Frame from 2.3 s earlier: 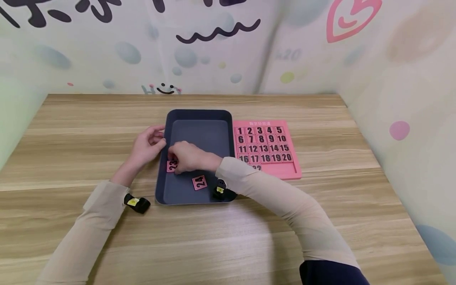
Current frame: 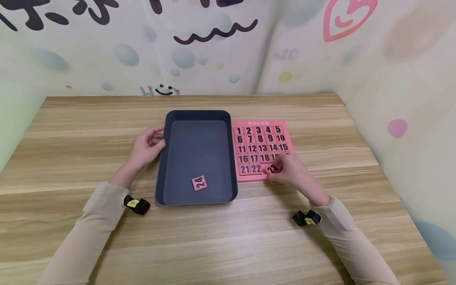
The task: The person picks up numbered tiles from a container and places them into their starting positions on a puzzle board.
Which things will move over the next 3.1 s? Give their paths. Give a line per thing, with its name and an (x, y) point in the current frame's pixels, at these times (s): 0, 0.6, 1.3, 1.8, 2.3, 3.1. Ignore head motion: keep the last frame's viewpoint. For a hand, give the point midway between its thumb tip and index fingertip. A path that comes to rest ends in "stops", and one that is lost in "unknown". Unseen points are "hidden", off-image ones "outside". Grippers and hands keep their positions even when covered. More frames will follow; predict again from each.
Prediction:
right hand: (269, 173) (267, 174) (234, 160) (199, 175) (197, 183) unknown

